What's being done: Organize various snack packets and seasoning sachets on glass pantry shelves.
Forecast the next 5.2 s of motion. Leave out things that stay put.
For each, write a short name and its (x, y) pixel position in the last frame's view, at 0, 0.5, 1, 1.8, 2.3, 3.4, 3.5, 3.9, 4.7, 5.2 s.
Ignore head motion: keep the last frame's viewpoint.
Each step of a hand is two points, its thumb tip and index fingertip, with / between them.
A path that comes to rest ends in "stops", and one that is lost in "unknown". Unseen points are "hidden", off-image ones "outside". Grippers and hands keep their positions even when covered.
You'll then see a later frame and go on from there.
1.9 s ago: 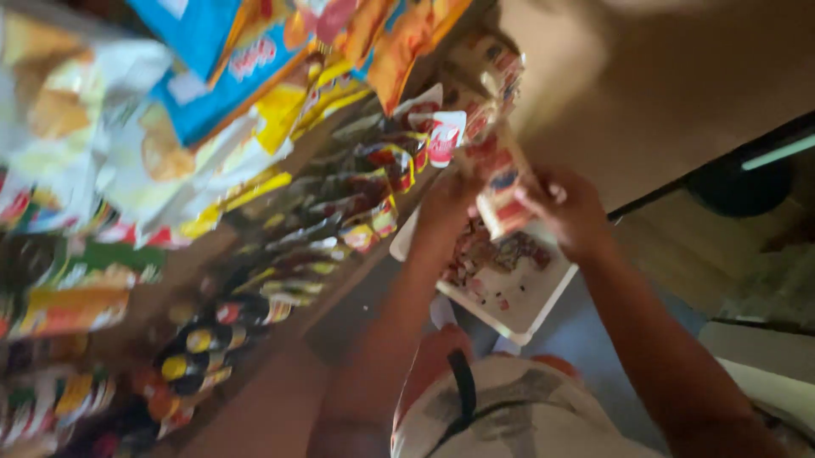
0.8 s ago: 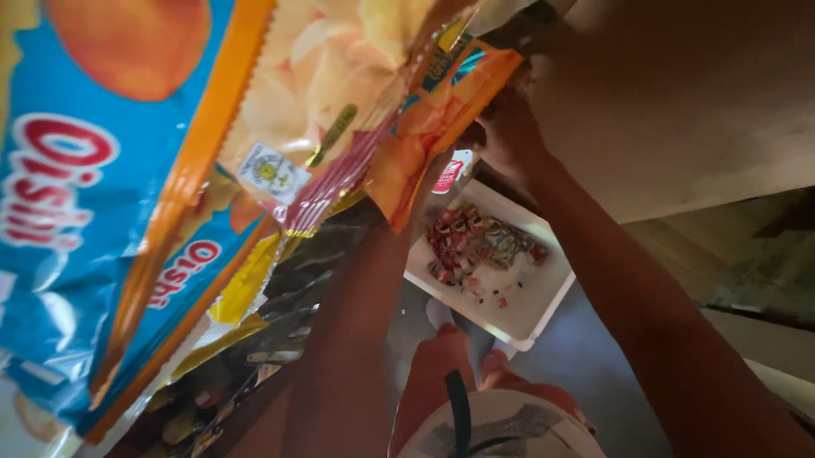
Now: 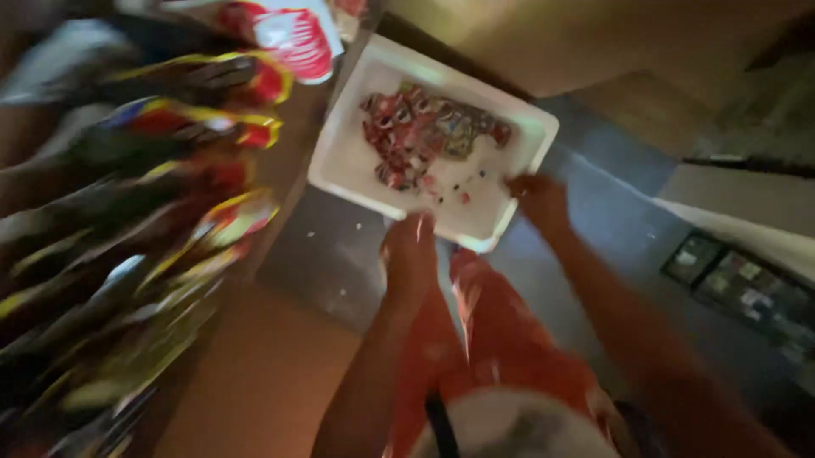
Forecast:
beige packet with red label: hidden hidden hidden (471, 260) (474, 341) (385, 277) (396, 289) (393, 336) (437, 320) (405, 321)
left hand: (430, 223)/(427, 221) (421, 213)/(416, 209) (414, 216)/(411, 214) (468, 293)/(456, 238) (496, 392)/(483, 333) (428, 316)/(405, 256) (431, 320)/(391, 261) (376, 361)/(353, 291) (387, 315)/(366, 257) (437, 373)/(408, 306)
right hand: (509, 189)/(509, 182) (456, 213)/(458, 205) (442, 182)/(456, 188) (485, 262)/(471, 244) (443, 319)/(452, 267) (438, 364)/(422, 273) (450, 372)/(429, 284) (461, 378)/(444, 293) (503, 366)/(525, 336) (473, 380)/(466, 307)

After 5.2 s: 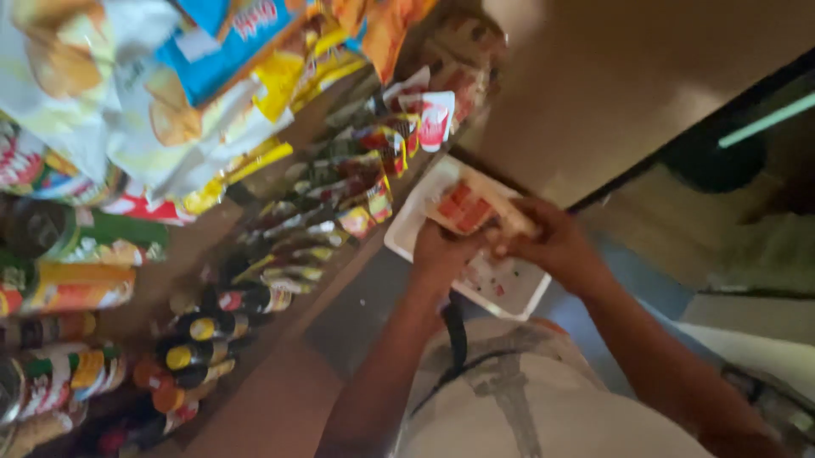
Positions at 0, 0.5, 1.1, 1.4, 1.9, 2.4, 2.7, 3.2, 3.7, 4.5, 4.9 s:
beige packet with red label: (479, 211) (510, 106) (492, 73) (489, 73) hidden hidden hidden hidden hidden (423, 185) (423, 185)
left hand: (493, 232)/(478, 213) (480, 120)/(467, 121) (479, 63)/(460, 54) (476, 70)/(462, 54) (499, 106)/(494, 95) (465, 289)/(457, 296) (448, 294)/(447, 282) (443, 292)/(437, 284) (454, 271)/(456, 274) (495, 321)/(490, 301) (479, 302)/(485, 287)
right hand: (509, 243)/(508, 212) (530, 156)/(526, 151) (498, 85)/(500, 83) (486, 80)/(485, 90) (511, 119)/(507, 121) (503, 285)/(499, 285) (463, 292)/(463, 286) (451, 283)/(455, 286) (488, 281)/(484, 274) (487, 261)/(482, 256) (484, 242)/(487, 237)

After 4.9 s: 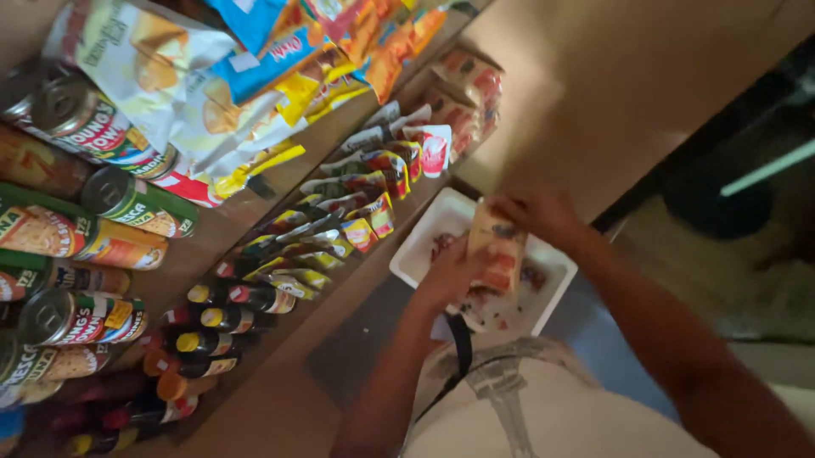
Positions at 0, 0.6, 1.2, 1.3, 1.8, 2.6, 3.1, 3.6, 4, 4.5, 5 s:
beige packet with red label: (497, 244) (503, 232) (453, 240) (454, 241) (453, 231) (446, 210) (469, 173) (471, 100) (481, 104) hidden hidden
left hand: (491, 252)/(497, 245) (493, 249)/(488, 230) (463, 228)/(457, 212) (469, 232)/(464, 218) (475, 242)/(466, 222) (470, 239)/(461, 219) (485, 198)/(466, 190) (472, 132)/(455, 118) (446, 153)/(434, 138) (484, 141)/(480, 130) (486, 205)/(484, 204)
right hand: (497, 209)/(500, 207) (496, 198)/(494, 195) (479, 266)/(477, 246) (479, 263)/(476, 246) (480, 249)/(476, 236) (481, 247)/(480, 242) (509, 206)/(505, 217) (493, 136)/(494, 127) (489, 139)/(486, 135) (481, 131)/(481, 118) (518, 219)/(522, 225)

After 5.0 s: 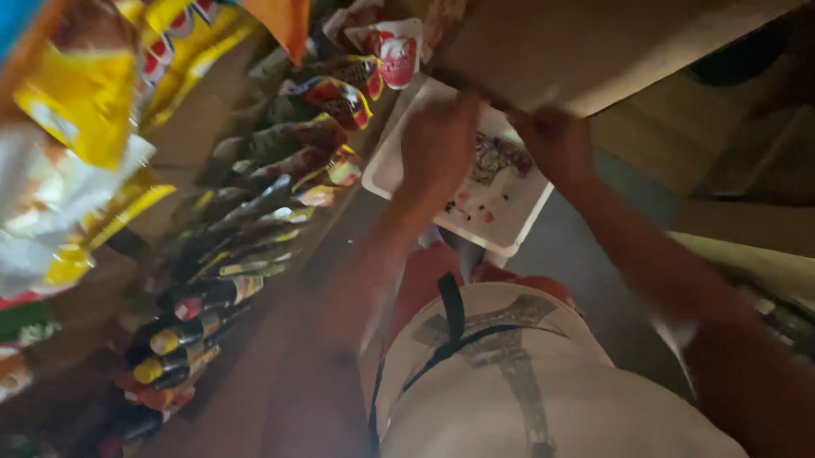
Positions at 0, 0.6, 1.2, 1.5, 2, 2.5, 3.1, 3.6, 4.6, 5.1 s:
red coffee sachet: hidden (429, 140) (429, 140) (421, 139) (431, 150) (446, 279) hidden hidden hidden hidden
left hand: (470, 108)/(467, 107) (423, 235)/(421, 247) (421, 205)/(421, 209) (423, 208)/(417, 203) (429, 188)/(423, 180) (442, 230)/(435, 225) outside unknown
right hand: (515, 120)/(521, 127) (492, 226)/(494, 221) (442, 194)/(444, 189) (418, 178)/(419, 173) (428, 227)/(426, 220) (462, 244)/(457, 218) (415, 437)/(399, 403) unknown

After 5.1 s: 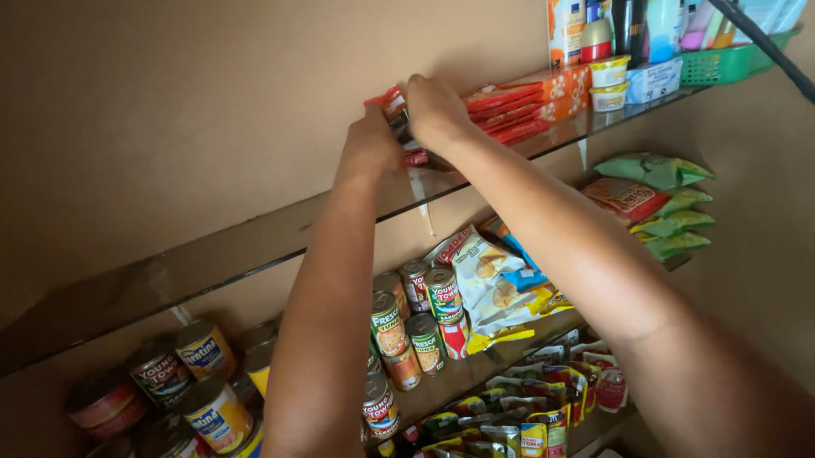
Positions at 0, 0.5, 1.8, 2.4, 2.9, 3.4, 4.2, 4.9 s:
red coffee sachet: (400, 125) (387, 143) hidden hidden hidden hidden hidden hidden
red coffee sachet: outside outside outside outside outside outside outside (497, 443)
left hand: (401, 161)/(382, 119) (390, 173)/(381, 152) (464, 353)/(466, 319) outside outside outside outside (481, 451)/outside
right hand: (415, 94)/(417, 94) (399, 147)/(390, 138) (552, 321)/(541, 314) outside outside outside outside (506, 417)/(498, 397)

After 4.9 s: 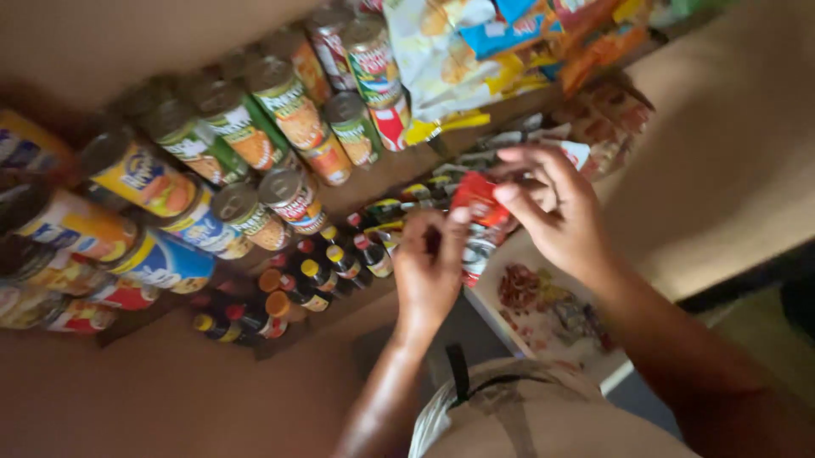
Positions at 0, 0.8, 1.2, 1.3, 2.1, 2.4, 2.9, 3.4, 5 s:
red coffee sachet: (480, 224) (451, 239) (446, 243) (437, 242) (456, 194) (452, 184) (442, 160) outside hidden
left hand: (461, 222)/(452, 240) (463, 228)/(437, 245) (460, 222)/(443, 211) (446, 215)/(444, 211) (433, 196)/(430, 177) (439, 187)/(431, 178) (375, 109)/(398, 123) outside (494, 221)/(496, 220)
right hand: (499, 201)/(500, 180) (481, 250)/(482, 227) (477, 242)/(472, 227) (463, 249)/(465, 223) (485, 231)/(493, 220) (478, 230)/(485, 215) (483, 198)/(485, 186) outside (579, 172)/(573, 164)

